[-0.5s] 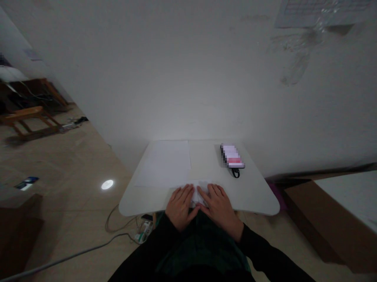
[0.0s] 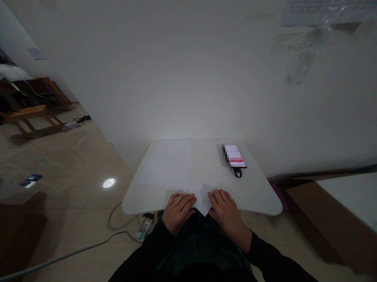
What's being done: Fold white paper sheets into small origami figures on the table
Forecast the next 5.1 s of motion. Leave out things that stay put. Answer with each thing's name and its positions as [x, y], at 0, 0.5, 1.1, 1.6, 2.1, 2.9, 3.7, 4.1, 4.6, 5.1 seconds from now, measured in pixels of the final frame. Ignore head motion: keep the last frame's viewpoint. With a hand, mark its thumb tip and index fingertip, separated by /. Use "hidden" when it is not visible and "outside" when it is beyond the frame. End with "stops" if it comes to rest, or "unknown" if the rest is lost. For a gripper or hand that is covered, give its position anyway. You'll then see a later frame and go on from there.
folded white paper: [200, 199] [200, 188] [200, 183] [208, 191] [205, 220] [211, 185] [210, 185] [210, 184] [211, 183] [207, 184]
left hand: [192, 209]/[197, 199] [191, 191]/[174, 171] [196, 180]/[194, 159] [210, 180]/[210, 184] unknown
right hand: [209, 206]/[207, 197] [209, 194]/[210, 199] [225, 185]/[224, 174] [216, 184]/[214, 162] [217, 186]/[211, 185] [221, 190]/[215, 188] [218, 180]/[218, 182] [218, 180]/[218, 182] [218, 179]/[217, 180] [212, 195]/[206, 185]

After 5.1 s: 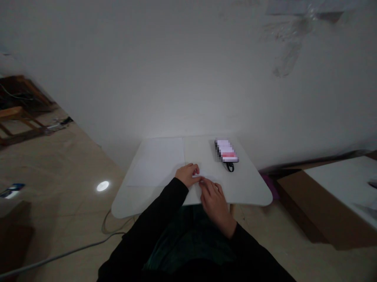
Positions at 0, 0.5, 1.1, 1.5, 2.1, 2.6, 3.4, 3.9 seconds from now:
left hand: [203, 178]/[198, 174] [204, 177]/[197, 174] [204, 178]/[199, 173] [203, 177]/[198, 172] [207, 199]/[206, 181] [199, 198]/[190, 182] [195, 193]/[198, 171] [194, 182]/[188, 161]
right hand: [206, 193]/[199, 183] [204, 193]/[200, 182] [212, 188]/[211, 180] [207, 189]/[203, 181] [211, 190]/[202, 181] [212, 189]/[203, 181] [207, 189]/[207, 176] [205, 182]/[202, 183]

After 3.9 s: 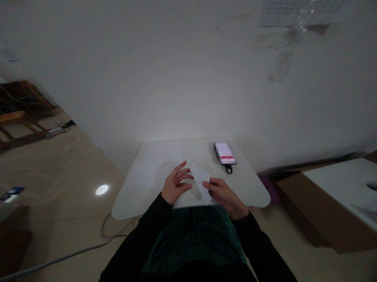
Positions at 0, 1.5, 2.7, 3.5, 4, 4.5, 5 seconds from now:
folded white paper: [200, 181] [197, 176] [195, 174] [196, 168] [194, 169] [195, 170] [191, 172]
left hand: [193, 183]/[186, 163] [187, 168]/[192, 168] [184, 168]/[187, 157] [180, 172]/[178, 168] [183, 173]/[181, 167] [184, 173]/[183, 169] [171, 162]/[174, 156]
right hand: [203, 184]/[200, 184] [199, 175]/[195, 170] [194, 180]/[194, 175] [204, 174]/[205, 168] [202, 175]/[203, 166] [199, 177]/[200, 173] [196, 178]/[197, 174]

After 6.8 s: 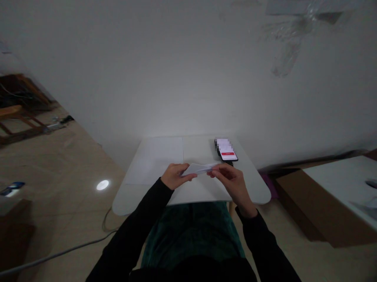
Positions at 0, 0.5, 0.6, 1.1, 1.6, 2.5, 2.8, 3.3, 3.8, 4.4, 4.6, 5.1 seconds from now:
folded white paper: [199, 168] [203, 163] [203, 163] [202, 161] [189, 173] [186, 167] [188, 169] [186, 169] [191, 171] [194, 181] [192, 169] [190, 142]
left hand: [197, 176]/[194, 176] [190, 174]/[189, 172] [191, 174]/[190, 172] [189, 169]/[188, 169] [178, 169]/[180, 166] [192, 177]/[192, 175] [199, 185]/[196, 172] [199, 182]/[194, 171] [184, 178]/[176, 163] [177, 184]/[181, 180] [178, 172]/[180, 170] [183, 151]/[183, 148]
right hand: [214, 172]/[214, 171] [220, 166]/[219, 168] [220, 166]/[220, 168] [219, 168]/[220, 167] [211, 180]/[206, 176] [202, 181]/[203, 181] [204, 180]/[211, 183] [203, 180]/[212, 173] [208, 179]/[218, 174] [210, 179]/[213, 170] [211, 168]/[212, 156] [185, 154]/[184, 147]

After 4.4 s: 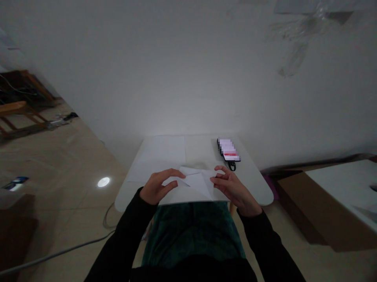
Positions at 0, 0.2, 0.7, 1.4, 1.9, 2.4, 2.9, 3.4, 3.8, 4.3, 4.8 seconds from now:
folded white paper: [197, 180] [194, 167] [193, 141] [198, 141] [200, 141] [200, 144] [199, 144] [200, 149] [197, 146] [188, 148] [192, 149]
left hand: [180, 182]/[183, 178] [180, 171]/[182, 169] [185, 149]/[185, 147] [189, 148]/[187, 147] [191, 148]/[188, 145] [192, 149]/[184, 141] [190, 147]/[187, 148] [189, 147]/[186, 151] [185, 146]/[183, 149] [177, 144]/[175, 143] [183, 147]/[178, 146]
right hand: [213, 179]/[215, 170] [214, 167]/[215, 156] [187, 153]/[187, 146] [190, 150]/[192, 148] [192, 150]/[193, 146] [193, 150]/[195, 149] [192, 155]/[192, 155] [222, 141]/[218, 142] [219, 140]/[214, 139] [199, 144]/[199, 144] [201, 147]/[204, 146]

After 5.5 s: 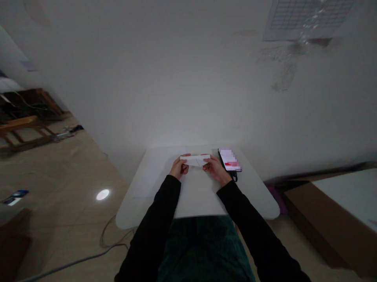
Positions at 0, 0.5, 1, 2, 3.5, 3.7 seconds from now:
folded white paper: [195, 160] [199, 159] [197, 162] [194, 157] [186, 171] [190, 154]
left hand: [187, 161]/[189, 154] [190, 160]/[193, 161] [189, 158]/[187, 159] [187, 159]/[185, 160] [191, 166]/[192, 169] [177, 155]/[182, 158]
right hand: [204, 160]/[202, 157] [207, 158]/[210, 154] [207, 157]/[206, 158] [205, 157]/[204, 159] [194, 166]/[192, 164] [202, 158]/[202, 158]

